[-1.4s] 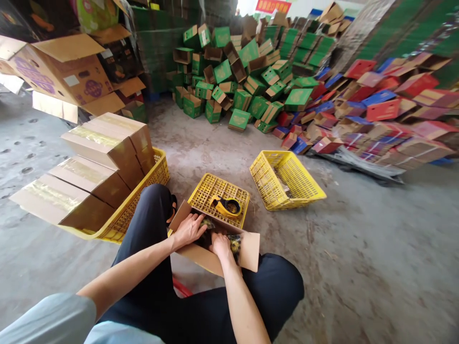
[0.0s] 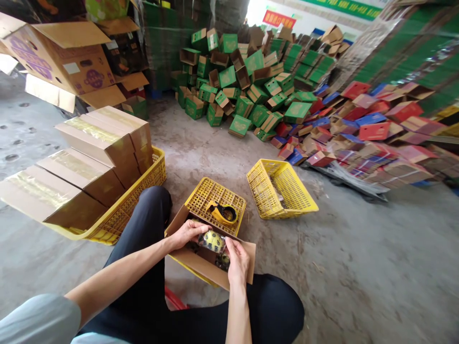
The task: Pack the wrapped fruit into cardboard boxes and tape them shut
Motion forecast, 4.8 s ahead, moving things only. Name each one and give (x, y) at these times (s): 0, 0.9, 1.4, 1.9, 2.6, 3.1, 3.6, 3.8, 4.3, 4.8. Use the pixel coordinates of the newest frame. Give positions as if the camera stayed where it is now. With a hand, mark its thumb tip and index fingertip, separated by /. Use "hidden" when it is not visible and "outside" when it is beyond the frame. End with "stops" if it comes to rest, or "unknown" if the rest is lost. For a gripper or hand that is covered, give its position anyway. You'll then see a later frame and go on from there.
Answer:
yellow-green fruit in dotted plastic wrap: (212, 241) (215, 237) (212, 240) (214, 239) (212, 239) (213, 236) (212, 240) (216, 241) (211, 241) (220, 252)
left hand: (208, 228)/(211, 231) (207, 232)/(206, 230) (206, 228)/(208, 240) (207, 225)/(212, 235) (207, 224)/(213, 235) (205, 227)/(206, 231) (204, 223)/(209, 231) (207, 231)/(211, 238) (207, 231)/(211, 236) (204, 228)/(207, 223)
right hand: (227, 238)/(225, 240) (228, 239)/(227, 236) (227, 240)/(223, 242) (230, 239)/(227, 241) (228, 241)/(228, 241) (228, 241)/(229, 235) (224, 245)/(223, 236) (229, 243)/(227, 238) (224, 242)/(223, 237) (221, 246)/(224, 251)

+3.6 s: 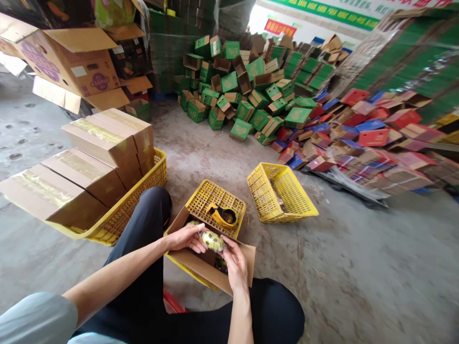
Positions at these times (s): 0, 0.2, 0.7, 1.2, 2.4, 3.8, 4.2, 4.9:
yellow-green fruit in dotted plastic wrap: (212, 242) (216, 243) (211, 243) (220, 254) hidden hidden hidden hidden
yellow-green fruit in dotted plastic wrap: hidden hidden hidden hidden (219, 249) (215, 238) (212, 241) (212, 246)
left hand: (205, 225)/(210, 233) (207, 233)/(211, 240) (207, 233)/(211, 238) (205, 230)/(207, 225) (208, 241)/(212, 232) (205, 226)/(212, 234) (205, 237)/(207, 231) (205, 242)/(213, 229)
right hand: (224, 247)/(223, 238) (229, 245)/(227, 241) (224, 244)/(223, 239) (221, 248)/(224, 254) (228, 248)/(228, 244) (227, 243)/(226, 241) (223, 245)/(223, 238) (218, 247)/(217, 237)

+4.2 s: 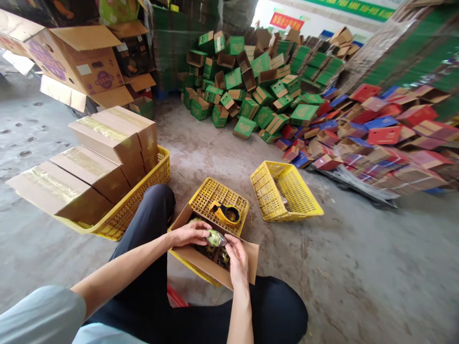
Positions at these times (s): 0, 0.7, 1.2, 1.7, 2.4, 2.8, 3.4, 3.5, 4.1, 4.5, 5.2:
yellow-green fruit in dotted plastic wrap: (215, 239) (216, 244) (212, 242) (214, 243) (217, 242) (213, 246) (211, 245) (208, 245) (209, 241) (208, 243) hidden
yellow-green fruit in dotted plastic wrap: hidden hidden hidden hidden hidden hidden (226, 255) (226, 255) (221, 254) (224, 246) (219, 244)
left hand: (209, 234)/(210, 229) (209, 240)/(216, 227) (210, 243)/(215, 233) (210, 246)/(217, 232) (209, 243)/(217, 230) (209, 242)/(216, 228) (207, 245)/(213, 237) (206, 243)/(211, 238) (204, 243)/(212, 231) (209, 242)/(211, 231) (212, 248)/(216, 238)
right hand: (227, 242)/(226, 236) (221, 245)/(221, 235) (223, 245)/(222, 233) (221, 246)/(223, 233) (224, 247)/(225, 233) (228, 245)/(225, 236) (238, 243)/(234, 240) (238, 245)/(235, 241) (225, 249)/(222, 244) (233, 247)/(233, 248) (230, 241)/(226, 233)

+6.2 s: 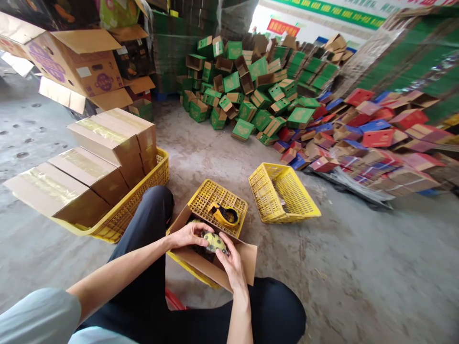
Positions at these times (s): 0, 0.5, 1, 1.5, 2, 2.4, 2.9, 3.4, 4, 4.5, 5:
left hand: (208, 246)/(213, 233) (208, 246)/(215, 227) (209, 237)/(214, 230) (209, 240)/(212, 235) (211, 243)/(210, 235) (210, 239)/(207, 234) (210, 233)/(206, 237) (210, 232)/(205, 237) (210, 230)/(207, 233) (210, 240)/(212, 231) (210, 245)/(213, 230)
right hand: (219, 248)/(220, 233) (216, 249)/(222, 234) (215, 251)/(218, 241) (225, 242)/(227, 233) (223, 242)/(222, 239) (224, 242)/(223, 240) (226, 242)/(224, 246) (226, 241)/(225, 246) (229, 241)/(228, 240) (223, 245)/(221, 242) (223, 242)/(222, 236)

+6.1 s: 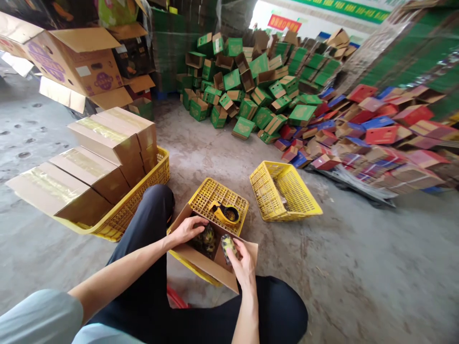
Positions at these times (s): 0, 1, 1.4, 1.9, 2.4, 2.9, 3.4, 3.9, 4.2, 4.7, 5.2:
yellow-green fruit in dotted plastic wrap: (229, 247) hidden hidden (225, 261) (225, 261) (225, 261) (225, 261) hidden hidden hidden hidden
small green fruit in dotted plastic wrap: hidden (207, 238) (217, 239) (217, 233) (216, 236) (213, 238) (216, 239) (208, 244) (209, 240) stops
left hand: (205, 230)/(209, 224) (201, 230)/(208, 225) (206, 226)/(209, 223) (210, 234)/(215, 227) (211, 238)/(215, 231) (208, 229)/(212, 230) (203, 220)/(212, 223) (207, 233)/(210, 228) (207, 233)/(209, 227) (207, 241)/(212, 228) (209, 251)/(217, 225)
right hand: (227, 248)/(231, 239) (206, 246)/(211, 228) (214, 241)/(216, 229) (225, 242)/(226, 231) (229, 239)/(228, 239) (225, 241)/(224, 240) (230, 247)/(229, 244) (230, 245)/(228, 233) (224, 242)/(227, 228) (215, 245)/(214, 242) (215, 242)/(216, 237)

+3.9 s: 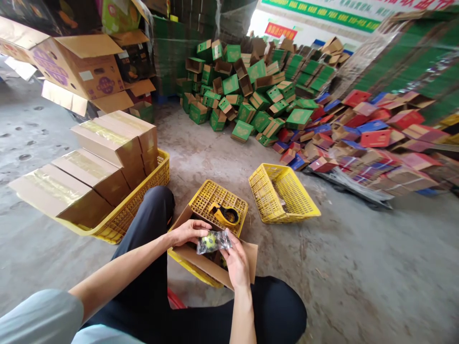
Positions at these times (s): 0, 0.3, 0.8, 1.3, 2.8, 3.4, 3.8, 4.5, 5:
small green fruit in dotted plastic wrap: (211, 241) (212, 238) (215, 237) (212, 236) (227, 255) stops
left hand: (208, 234)/(211, 229) (208, 234)/(209, 228) (208, 241)/(212, 229) (210, 251)/(218, 226) (207, 242)/(213, 232) (207, 242)/(213, 232) (207, 242)/(213, 232) (210, 239)/(216, 238) (209, 250)/(214, 233)
right hand: (230, 245)/(229, 233) (224, 242)/(227, 229) (216, 245)/(214, 243) (216, 242)/(217, 238) (239, 247)/(237, 244) (222, 245)/(217, 236) (212, 241)/(209, 238) (227, 243)/(226, 241) (226, 240)/(225, 242)

